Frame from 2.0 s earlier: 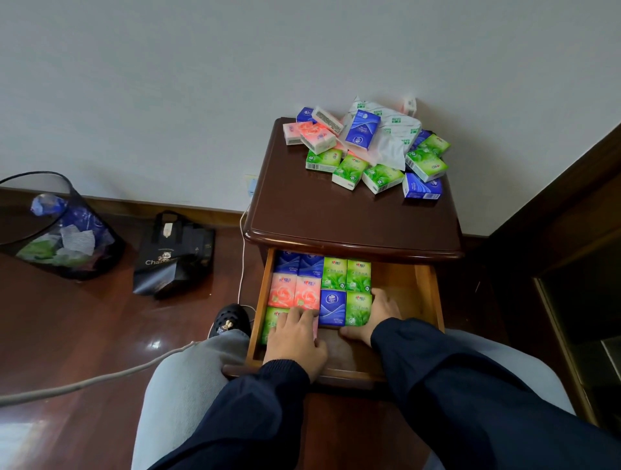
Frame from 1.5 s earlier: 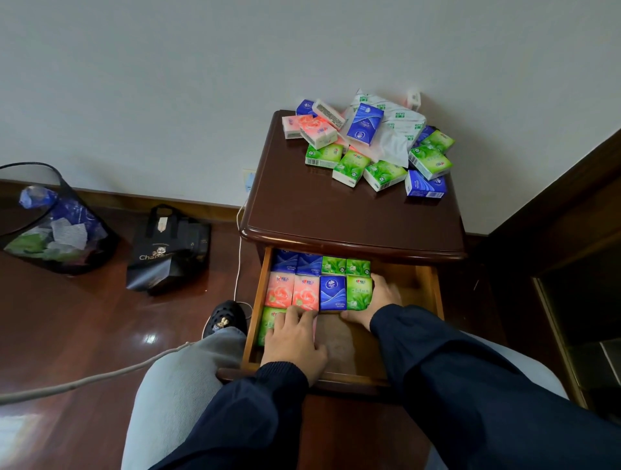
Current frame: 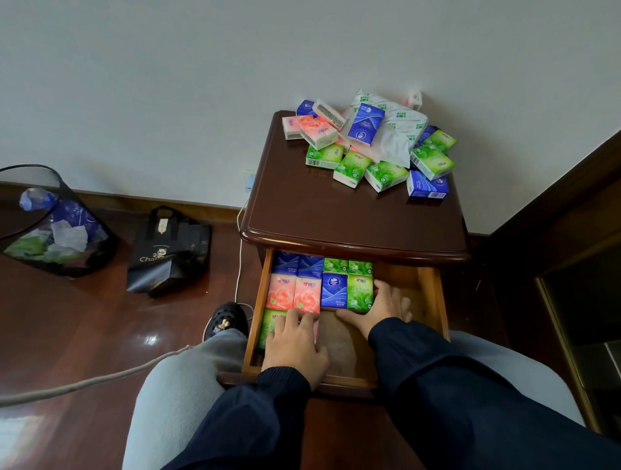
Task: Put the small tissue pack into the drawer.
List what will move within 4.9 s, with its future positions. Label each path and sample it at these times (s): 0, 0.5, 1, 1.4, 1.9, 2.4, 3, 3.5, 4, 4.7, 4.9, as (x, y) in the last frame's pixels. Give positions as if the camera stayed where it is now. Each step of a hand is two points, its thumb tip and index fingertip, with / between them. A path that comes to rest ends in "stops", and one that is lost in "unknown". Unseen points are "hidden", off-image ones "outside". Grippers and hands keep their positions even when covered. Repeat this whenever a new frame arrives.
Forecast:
green pocket tissue pack: (360, 293) (359, 274) stops
blue pocket tissue pack: (334, 291) (334, 271) stops
green pocket tissue pack: (386, 174) (386, 174) (386, 174) (386, 174) (378, 191) (380, 202) (373, 306) (341, 305) (333, 298) (338, 299) (339, 300)
green pocket tissue pack: (352, 168) (352, 168) (352, 168) (352, 168) (357, 167) (333, 196) (308, 269) (302, 308) (298, 314) (340, 301) (363, 303)
left hand: (322, 343)/(315, 313) (325, 344)/(317, 313) (324, 325)/(322, 299) (340, 229)/(349, 211) (351, 191)/(356, 158) (341, 220)/(332, 211) (319, 289)/(287, 249) (319, 329)/(305, 278) (308, 309)/(297, 295) (327, 283)/(332, 268) (330, 297)/(333, 280)
right hand: (335, 312)/(372, 284) (336, 285)/(370, 268) (342, 293)/(386, 283) (370, 209)/(379, 189) (368, 207)/(387, 196) (371, 210)/(380, 200) (352, 308)/(366, 287) (336, 299)/(350, 294) (333, 299)/(344, 295) (331, 302)/(337, 293) (356, 304)/(371, 298)

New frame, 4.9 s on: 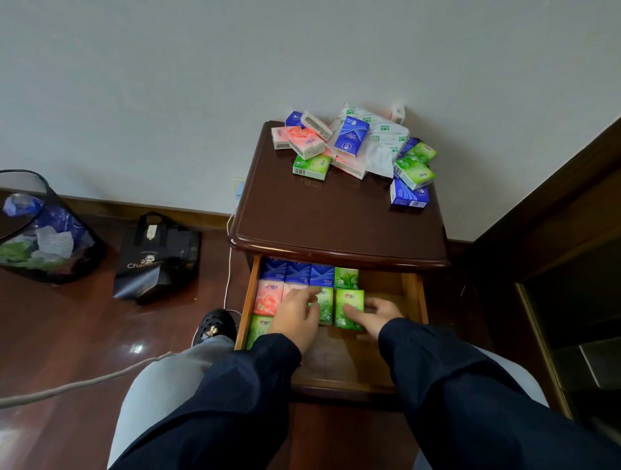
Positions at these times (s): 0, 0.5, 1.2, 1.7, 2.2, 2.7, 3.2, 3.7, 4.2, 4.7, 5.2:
green pocket tissue pack: (413, 172) (413, 172) (413, 172) (412, 168) (399, 197) (369, 244) (330, 292) (341, 315) (337, 326) (320, 343) (319, 339)
blue pocket tissue pack: (409, 194) (409, 194) (409, 194) (400, 191) (398, 215) (368, 260) (310, 308) (286, 324) (285, 322) stops
left hand: (316, 302)/(319, 286) (316, 325)/(331, 302) (335, 306)/(336, 292) (369, 210)/(339, 243) (362, 238)/(357, 235) (380, 292)/(367, 252) (330, 330)/(319, 298) (296, 324)/(281, 312) (287, 317)/(277, 310) (288, 324)/(267, 306) (288, 321)/(270, 307)
right hand: (341, 309)/(357, 303) (341, 310)/(357, 306) (348, 287)/(360, 295) (390, 205)/(410, 171) (391, 220)/(404, 198) (356, 262)/(374, 242) (317, 302)/(335, 279) (334, 308)/(343, 311) (328, 327)/(336, 315) (321, 349)/(336, 337) (318, 349)/(326, 341)

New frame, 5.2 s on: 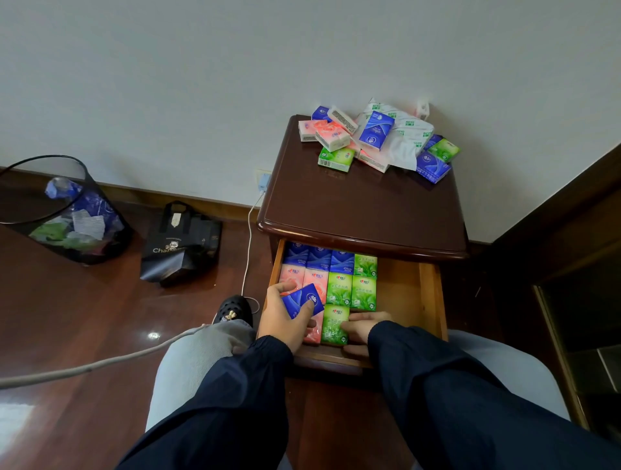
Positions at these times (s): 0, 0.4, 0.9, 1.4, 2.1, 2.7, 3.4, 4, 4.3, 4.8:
blue pocket tissue pack: (303, 301) (337, 299) (373, 330) (363, 331) stops
pink pocket tissue pack: (332, 135) (332, 135) (332, 135) (332, 135) (332, 135) (332, 135) (330, 135) (335, 176) (346, 193) (375, 244)
green pocket tissue pack: (336, 159) (336, 159) (336, 159) (336, 159) (336, 159) (336, 159) (329, 159) (341, 196) (349, 216) (361, 267)
left hand: (310, 301)/(294, 288) (320, 288)/(327, 284) (323, 341)/(325, 310) (310, 332)/(322, 308) (329, 342)/(332, 308) (340, 218)/(340, 215) (320, 211)/(316, 179) (338, 216)/(311, 167) (354, 227)/(322, 176) (382, 280)/(364, 245)
right hand: (337, 330)/(344, 324) (343, 290)/(348, 294) (367, 324)/(376, 315) (359, 331)/(375, 319) (362, 318)/(374, 313) (368, 215)/(369, 212) (330, 167)/(335, 142) (329, 201)/(341, 178) (341, 213)/(351, 200) (371, 262)/(378, 250)

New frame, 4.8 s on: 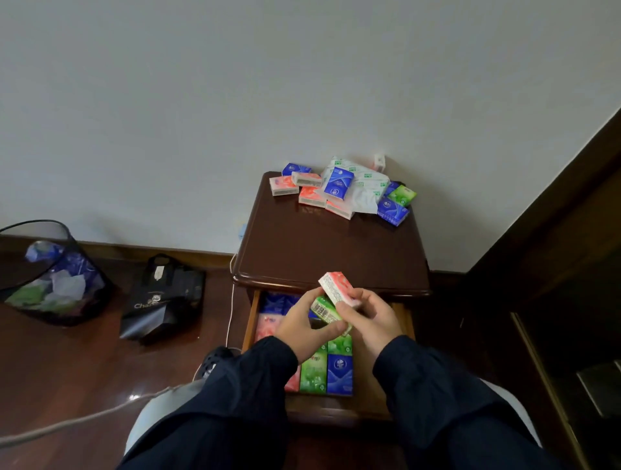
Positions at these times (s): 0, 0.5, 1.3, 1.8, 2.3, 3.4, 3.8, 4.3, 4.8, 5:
pink pocket tissue pack: (340, 290) (385, 318) (369, 324) (365, 319) stops
green pocket tissue pack: (329, 313) (325, 335) (322, 340) (320, 340) (331, 337) (386, 323) stops
blue pocket tissue pack: (392, 211) (392, 211) (392, 211) (392, 211) (392, 211) (392, 211) (392, 211) (392, 211) (392, 217) (391, 234)
left hand: (347, 325)/(331, 291) (341, 352)/(322, 321) (332, 337)/(317, 319) (329, 329)/(315, 315) (337, 331)/(327, 318) (357, 339)/(371, 319) (363, 340)/(373, 319) (358, 268)/(350, 251) stops
right hand: (336, 308)/(343, 295) (378, 324)/(389, 314) (361, 329)/(370, 315) (368, 330)/(366, 316) (365, 339)/(359, 314) (385, 335)/(388, 313) (382, 334)/(388, 321) (390, 252)/(397, 232) (387, 233)/(399, 220) (385, 244)/(400, 238)

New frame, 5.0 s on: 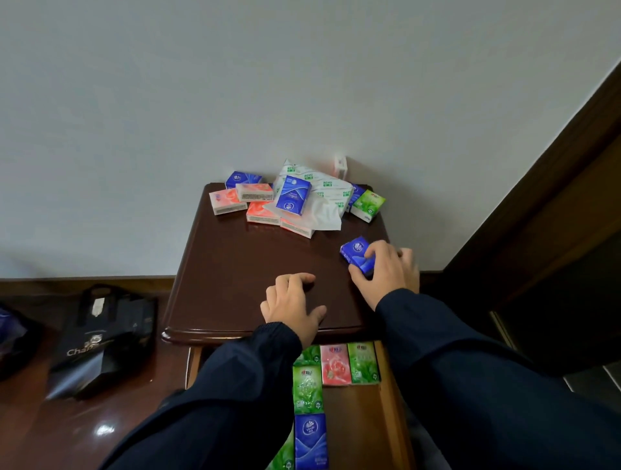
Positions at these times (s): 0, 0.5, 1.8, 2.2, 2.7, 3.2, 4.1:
blue pocket tissue pack: (359, 255) (330, 264) (371, 409) (353, 420) (345, 412) (340, 413) hidden
blue pocket tissue pack: (293, 195) (294, 195) (284, 414) (296, 418) (296, 418) (294, 422) (332, 416)
left hand: (324, 306)/(311, 277) (298, 215)/(280, 198) (312, 437)/(280, 412) (305, 430)/(283, 406) (304, 423)/(282, 400) (303, 424)/(278, 385) (316, 397)/(324, 405)
right hand: (353, 267)/(369, 259) (317, 273)/(333, 251) (346, 397)/(365, 386) (342, 422)/(357, 402) (346, 406)/(359, 390) (344, 401)/(357, 401) (327, 444)/(324, 416)

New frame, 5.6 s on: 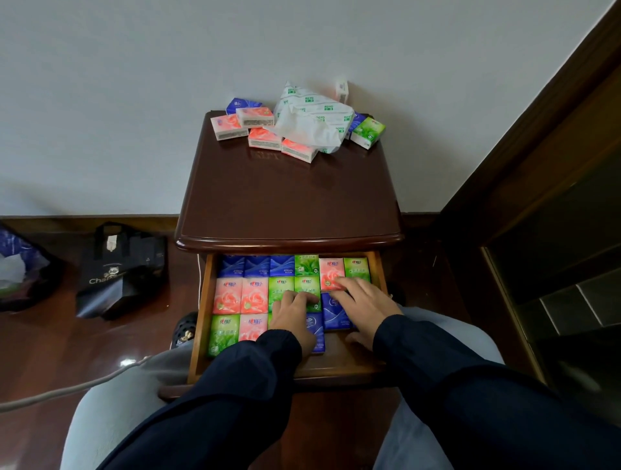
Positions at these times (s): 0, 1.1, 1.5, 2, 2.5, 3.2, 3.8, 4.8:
pink pocket tissue pack: (332, 273) (331, 258) (331, 257) hidden hidden hidden hidden hidden
green pocket tissue pack: (357, 269) (354, 257) (354, 255) hidden hidden hidden hidden hidden
blue pocket tissue pack: (335, 311) (333, 278) (332, 276) (331, 264) stops
blue pocket tissue pack: hidden (358, 274) (358, 273) (356, 261) (356, 262) (356, 262) hidden hidden
green pocket tissue pack: (368, 133) (368, 133) (368, 133) (368, 133) (368, 133) (366, 143) (284, 189) (283, 186)
pink pocket tissue pack: (255, 116) (255, 116) (255, 116) (255, 116) (255, 116) (255, 116) (255, 116) (236, 170)
left hand: (311, 334)/(316, 298) (296, 306)/(310, 277) (299, 313)/(313, 272) (298, 314)/(314, 274) (306, 213)/(299, 189) (311, 209)/(295, 179) (237, 166)/(238, 141) (249, 176)/(228, 158)
right hand: (346, 337)/(331, 288) (336, 297)/(346, 290) (330, 294)/(331, 289) (339, 285)/(340, 274) (353, 201)/(355, 185) (355, 158)/(371, 139) (280, 205)/(282, 168) (278, 202)/(284, 180)

